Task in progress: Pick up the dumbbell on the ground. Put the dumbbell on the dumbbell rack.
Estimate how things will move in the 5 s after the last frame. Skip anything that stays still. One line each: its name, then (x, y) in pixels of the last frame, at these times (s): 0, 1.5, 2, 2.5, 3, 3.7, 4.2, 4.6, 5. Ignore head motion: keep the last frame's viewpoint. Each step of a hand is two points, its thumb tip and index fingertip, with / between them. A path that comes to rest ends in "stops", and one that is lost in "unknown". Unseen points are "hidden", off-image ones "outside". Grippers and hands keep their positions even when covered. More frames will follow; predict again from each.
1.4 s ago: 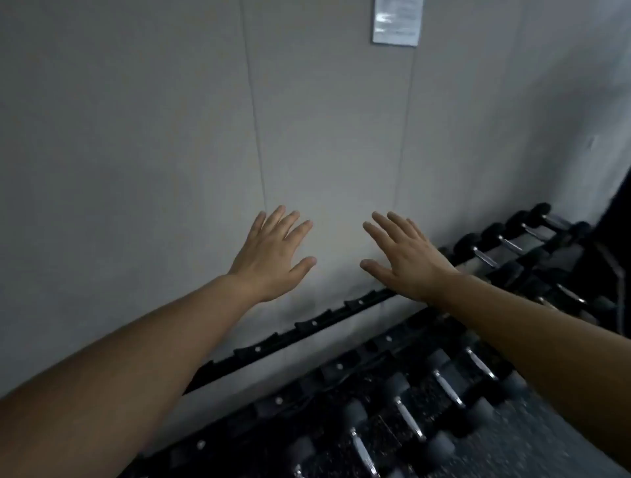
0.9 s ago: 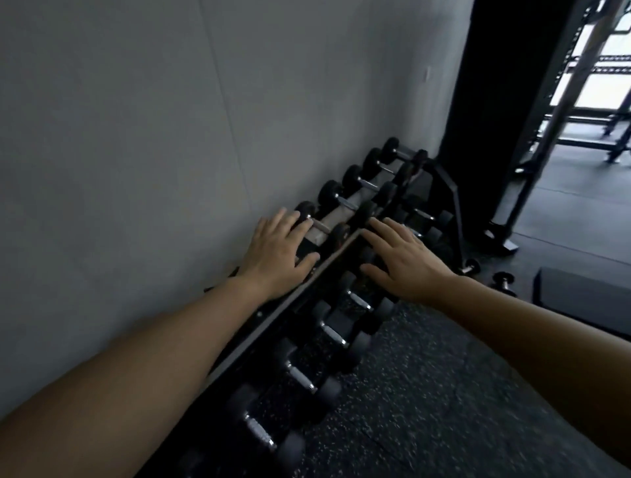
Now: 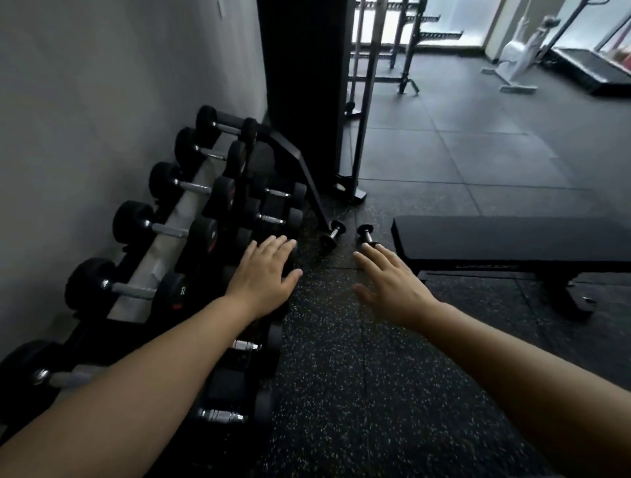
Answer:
thin black dumbbell with chrome handle: (333, 235) (333, 235) (333, 235) (333, 235) (335, 233) (334, 236) (340, 219) (345, 190) (346, 152)
thin black dumbbell with chrome handle: (368, 239) (368, 239) (368, 239) (368, 239) (369, 239) (367, 241) (369, 225) (374, 191) (376, 150)
left hand: (299, 269)/(292, 239) (351, 166)/(348, 163) (351, 194)/(346, 192) (346, 223)/(339, 220) (341, 231)/(334, 233) (338, 232)/(333, 237) (345, 215)/(341, 222) (349, 184)/(345, 194) (345, 147)/(345, 155)
right hand: (352, 286)/(357, 252) (372, 175)/(376, 170) (368, 198)/(371, 196) (360, 227)/(366, 226) (363, 233)/(370, 237) (363, 234)/(366, 238) (365, 217)/(367, 223) (370, 182)/(372, 190) (370, 143)/(372, 149)

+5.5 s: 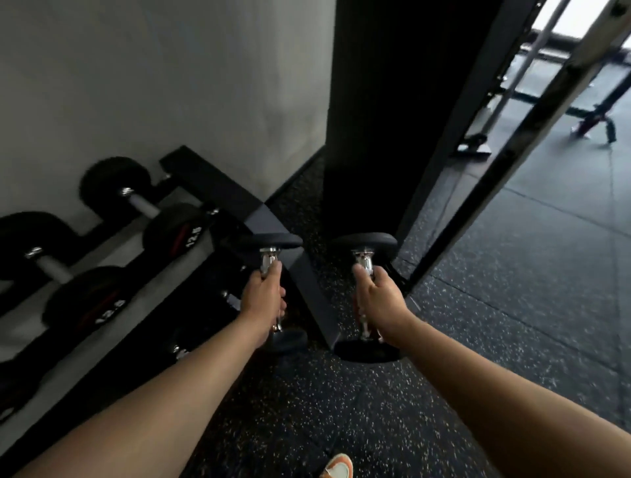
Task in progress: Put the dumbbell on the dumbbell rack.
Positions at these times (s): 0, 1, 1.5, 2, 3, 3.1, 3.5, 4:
thin black dumbbell with chrome handle: (272, 293) outside hidden hidden hidden hidden hidden hidden
thin black dumbbell with chrome handle: (367, 298) outside hidden hidden hidden hidden hidden hidden
right hand: (356, 262)/(357, 282) outside unknown

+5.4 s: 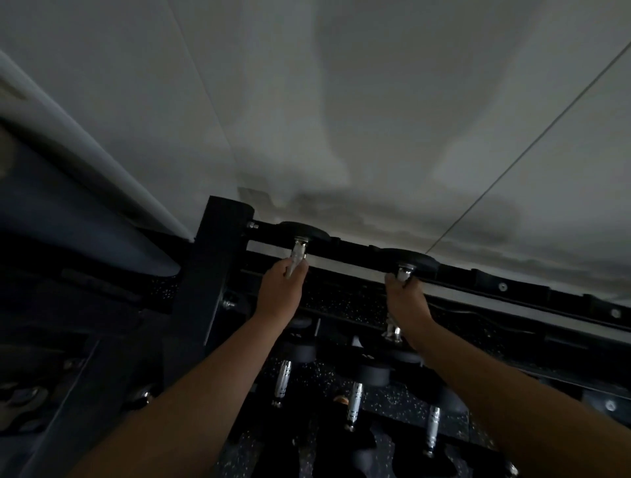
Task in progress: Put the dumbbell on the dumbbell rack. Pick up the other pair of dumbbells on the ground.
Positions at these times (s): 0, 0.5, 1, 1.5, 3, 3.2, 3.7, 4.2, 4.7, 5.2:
thick black dumbbell with chrome handle: (128, 437) (128, 437) (128, 437) (128, 437) (127, 441) (124, 446) (117, 454) (112, 455) (67, 459) outside
thick black dumbbell with chrome handle: (149, 400) (149, 400) (149, 400) (149, 400) (157, 408) (158, 408) (156, 409) (161, 414) (131, 420) (37, 452)
left hand: (304, 259)/(305, 276) (237, 319)/(237, 311) outside outside (133, 423)/(134, 424) (129, 426)/(131, 427) (116, 432)/(120, 433) (110, 434)/(118, 436) (63, 431)/(74, 431) outside
right hand: (388, 274)/(398, 283) (315, 306)/(345, 284) (147, 477)/(186, 418) outside/(75, 470) (148, 401)/(156, 397) (147, 402)/(156, 393) (143, 406)/(154, 396) (148, 410)/(155, 401) (113, 410)/(127, 401) (13, 417)/(33, 415)

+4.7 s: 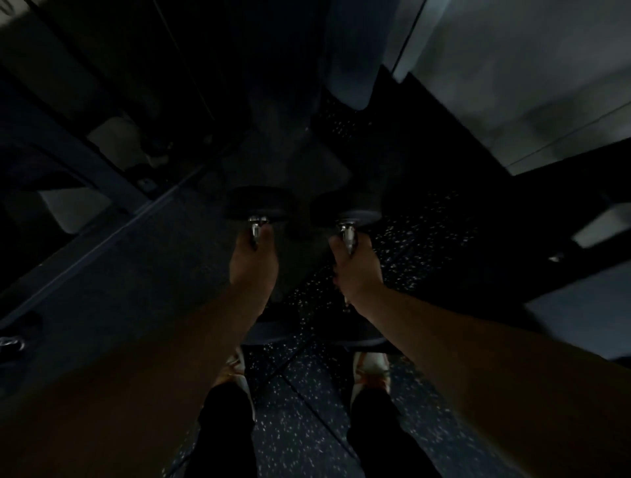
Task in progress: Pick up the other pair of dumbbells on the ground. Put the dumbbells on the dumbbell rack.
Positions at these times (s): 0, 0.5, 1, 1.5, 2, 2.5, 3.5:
thick black dumbbell with chrome handle: (258, 268) hidden hidden hidden hidden outside outside

